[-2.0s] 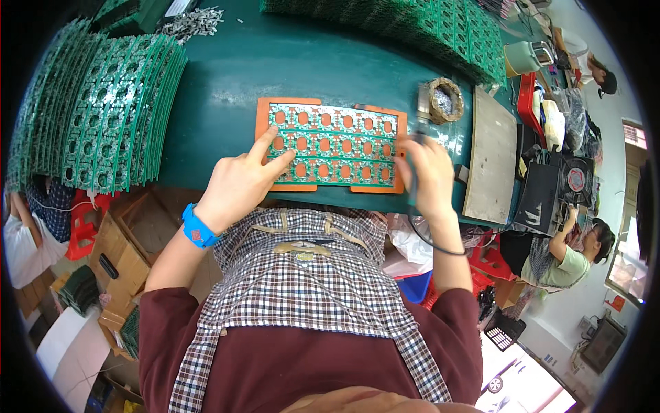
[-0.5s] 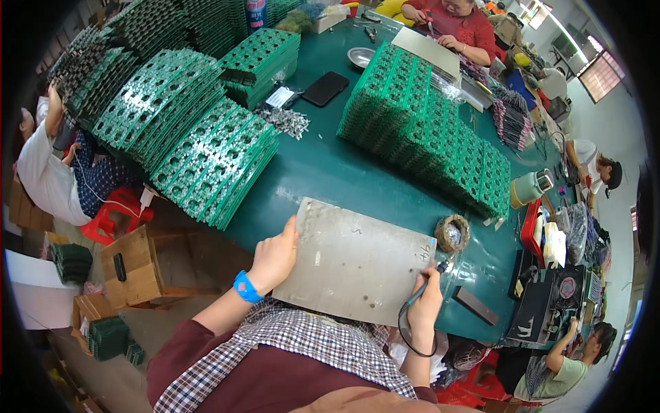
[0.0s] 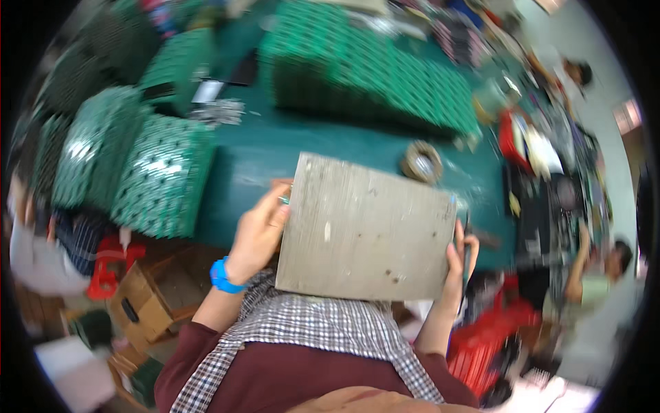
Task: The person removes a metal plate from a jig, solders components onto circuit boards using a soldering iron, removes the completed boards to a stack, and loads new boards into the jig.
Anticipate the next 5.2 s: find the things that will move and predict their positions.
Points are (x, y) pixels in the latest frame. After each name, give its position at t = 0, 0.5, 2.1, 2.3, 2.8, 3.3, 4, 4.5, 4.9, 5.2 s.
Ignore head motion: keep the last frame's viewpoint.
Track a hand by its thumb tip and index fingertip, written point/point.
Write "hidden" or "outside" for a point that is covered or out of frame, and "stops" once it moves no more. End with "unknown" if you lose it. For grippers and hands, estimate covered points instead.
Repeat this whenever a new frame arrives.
gray metal plate: (366, 231) (472, 233) (478, 216) stops
orange jig: (286, 193) (286, 193) (327, 218) (328, 218) (327, 219) (326, 219) (329, 224) (341, 210) stops
green circuit board panel: (285, 200) (285, 200) (327, 218) (328, 218) (327, 219) (326, 219) (329, 223) (340, 210) stops
soldering iron: (466, 253) (481, 302) (405, 241) (403, 241) (404, 240) (404, 239) (400, 249) (429, 245) (427, 231) (417, 246)
left hand: (280, 202)/(278, 184) (248, 195)/(253, 194) (261, 212)/(259, 211) (261, 211)/(260, 210) (263, 210)/(262, 210) (262, 208)/(262, 208) (265, 208)/(264, 206) (268, 122)/(269, 116) (356, 159)/(361, 152) (362, 215)/(367, 205)
right hand: (452, 247)/(462, 243) (488, 290)/(495, 296) (390, 234)/(395, 230) (387, 234)/(392, 230) (388, 238)/(392, 232) (387, 239)/(391, 233) (376, 247)/(387, 237) (428, 258)/(434, 235) (405, 234)/(420, 220) (415, 248)/(417, 238)

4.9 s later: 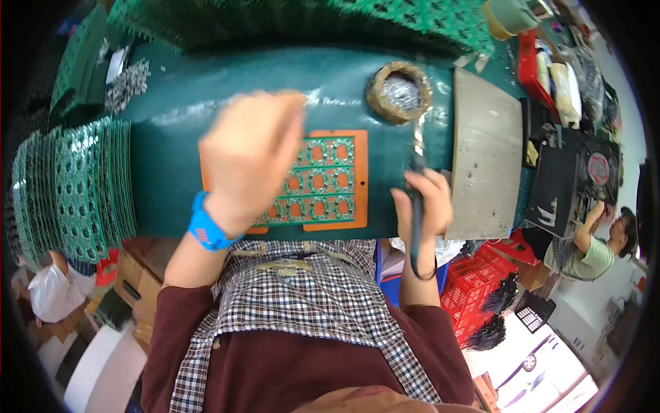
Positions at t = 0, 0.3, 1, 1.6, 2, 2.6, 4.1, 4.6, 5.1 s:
soldering iron: (417, 186) (397, 216) (391, 218) (408, 229) (394, 233) (397, 255) (385, 233) (388, 214) (378, 210)
left hand: (289, 107)/(293, 99) (322, 170)/(327, 157) (324, 176)/(333, 158) (318, 190)/(330, 172) (324, 197)/(339, 178) (327, 215)/(340, 200) (321, 196)/(328, 182) (319, 166)/(325, 155) (314, 165)/(313, 157)
right hand: (387, 186)/(407, 170) (394, 220)/(400, 202) (386, 212)/(389, 201) (410, 223)/(407, 212) (393, 227)/(392, 216) (400, 251)/(398, 238) (386, 228)/(386, 216) (387, 207)/(386, 194) (376, 202)/(375, 190)

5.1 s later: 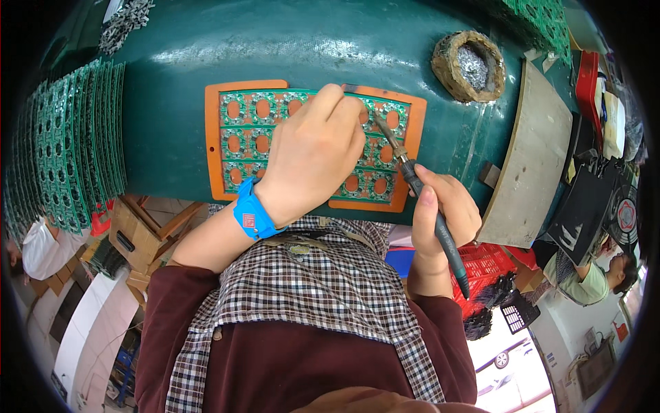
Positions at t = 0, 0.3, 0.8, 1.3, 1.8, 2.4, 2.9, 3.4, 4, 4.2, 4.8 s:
soldering iron: (422, 192) (426, 207) (413, 220) (412, 242) (410, 247) (415, 224) (412, 218) (421, 215) (420, 195) (420, 194) (410, 221)
left hand: (353, 125)/(354, 116) (350, 136)/(352, 127) (348, 153)/(356, 143) (342, 180)/(352, 169) (330, 180)/(339, 169) (335, 160)/(342, 153) (344, 152)/(349, 141) (339, 145)/(344, 135) (351, 128)/(355, 118) (338, 123)/(338, 113) (339, 153)/(341, 146)
right hand: (421, 182)/(423, 169) (427, 198)/(425, 183) (417, 216)/(414, 203) (415, 237)/(412, 224) (411, 239)/(409, 226) (416, 220)/(416, 207) (408, 205)/(409, 194) (418, 208)/(419, 194) (416, 185)/(419, 171) (418, 185)/(420, 172) (411, 213)/(409, 198)

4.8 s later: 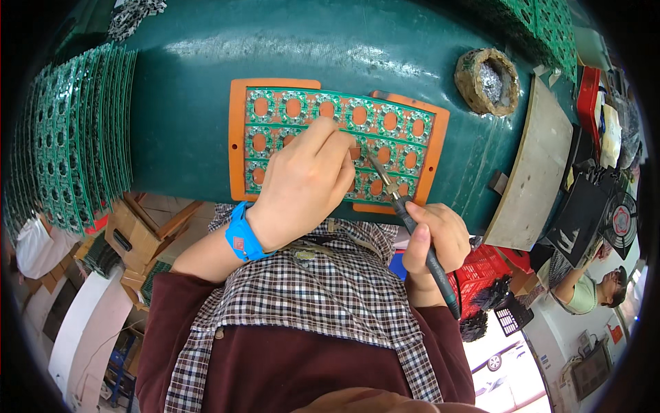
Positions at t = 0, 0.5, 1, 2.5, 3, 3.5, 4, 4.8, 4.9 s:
soldering iron: (414, 227) (409, 246) (403, 249) (412, 220) (418, 207) (411, 200) (404, 195) (393, 223) (393, 220)
left hand: (344, 157)/(346, 149) (336, 175)/(344, 166) (330, 173)/(335, 166) (344, 148)/(348, 139) (335, 134)/(339, 124) (342, 131)/(346, 120) (327, 124)/(333, 114) (328, 152)/(341, 141) (329, 151)/(343, 139)
right hand: (414, 219)/(413, 204) (412, 238)/(410, 224) (404, 238)/(402, 227) (410, 210)/(412, 196) (416, 203)/(418, 188) (405, 189)/(407, 175) (397, 185)/(402, 169) (392, 212)/(392, 199) (390, 210)/(390, 196)

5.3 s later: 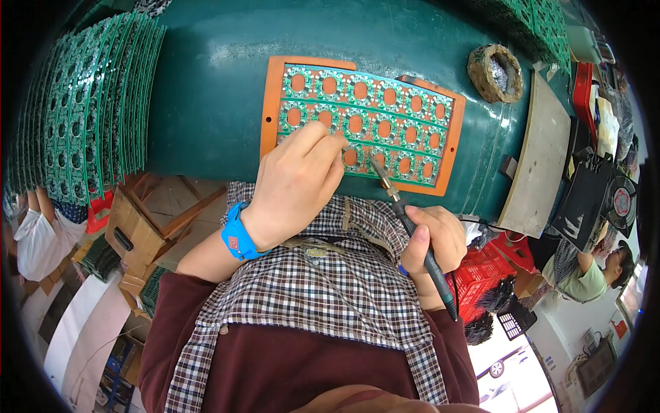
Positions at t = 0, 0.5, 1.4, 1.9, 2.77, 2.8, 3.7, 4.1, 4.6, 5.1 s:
soldering iron: (412, 233) (405, 235) (411, 232) (416, 233) (413, 207) (418, 201) (393, 174) (395, 203) (401, 212) (415, 204)
thin solder wire: (332, 281) (330, 279) (334, 274) (334, 270) (332, 267) (331, 266) (326, 256) (324, 261) stops
left hand: (337, 154)/(345, 144) (336, 160)/(345, 152) (330, 166)/(331, 159) (347, 158)/(353, 150) (339, 140)/(339, 133) (337, 133)/(336, 126) (330, 107)/(330, 101) (325, 134)/(324, 127) (324, 133)/(324, 126) (306, 125)/(305, 118)
right hand: (414, 218)/(413, 205) (404, 224)/(401, 212) (414, 227)/(412, 215) (424, 231)/(420, 214) (409, 196)/(411, 181) (413, 192)/(415, 177) (392, 161)/(390, 146) (399, 195)/(396, 180) (398, 201)/(398, 187) (411, 200)/(413, 183)

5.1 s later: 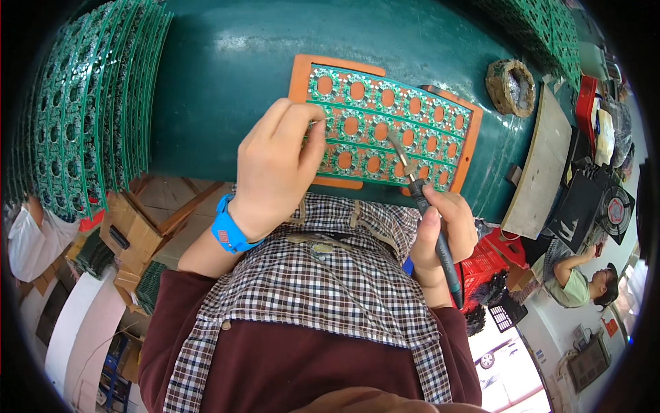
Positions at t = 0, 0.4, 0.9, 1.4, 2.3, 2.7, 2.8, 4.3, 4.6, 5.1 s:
soldering iron: (426, 210) (424, 213) (395, 206) (407, 184) (402, 182) (396, 207) (396, 207) (408, 232) (408, 229) (422, 228)
left hand: (318, 126)/(318, 118) (313, 135)/(318, 125) (322, 137)/(329, 124) (322, 112)/(322, 102) (331, 108)/(331, 103) (326, 140)/(330, 131) (329, 140)/(333, 130) (326, 160)/(336, 149) (336, 175)/(344, 160) (344, 162)/(355, 149)
right hand: (422, 205)/(424, 189) (422, 209)/(426, 191) (391, 197)/(393, 183) (406, 179)/(408, 162) (398, 175)/(401, 157) (395, 197)/(392, 180) (395, 197)/(394, 180) (412, 234)/(409, 220) (414, 229)/(412, 218) (427, 229)/(425, 214)

